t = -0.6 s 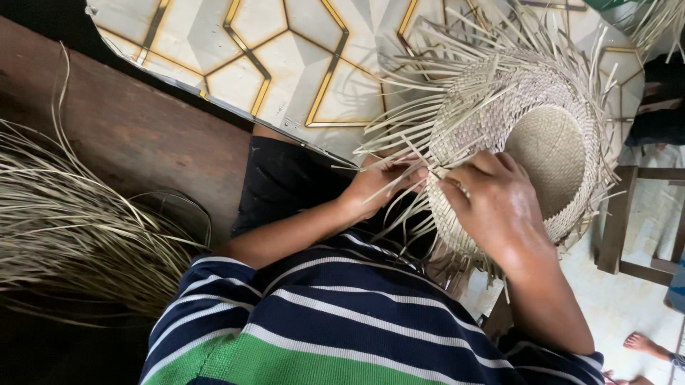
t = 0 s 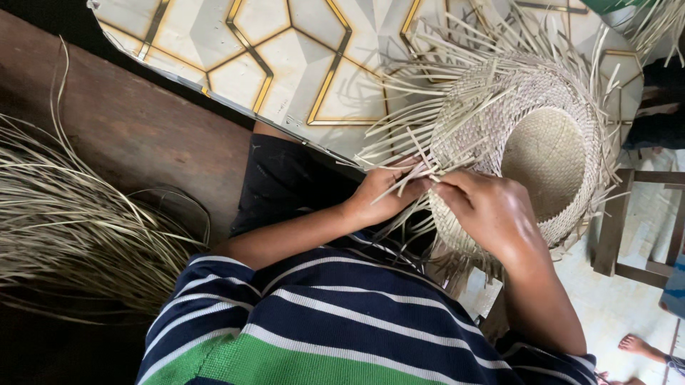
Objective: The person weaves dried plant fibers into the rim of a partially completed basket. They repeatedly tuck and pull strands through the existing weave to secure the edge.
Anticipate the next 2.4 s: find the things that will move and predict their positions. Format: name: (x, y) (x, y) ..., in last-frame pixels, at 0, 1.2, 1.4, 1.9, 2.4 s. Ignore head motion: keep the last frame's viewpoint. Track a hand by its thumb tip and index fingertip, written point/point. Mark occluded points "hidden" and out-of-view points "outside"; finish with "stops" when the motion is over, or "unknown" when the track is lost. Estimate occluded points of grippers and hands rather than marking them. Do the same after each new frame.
right hand: (440, 188)/(440, 182) (452, 178)/(448, 187) (451, 176)/(446, 181) (438, 174)/(434, 176) (445, 172)/(446, 172)

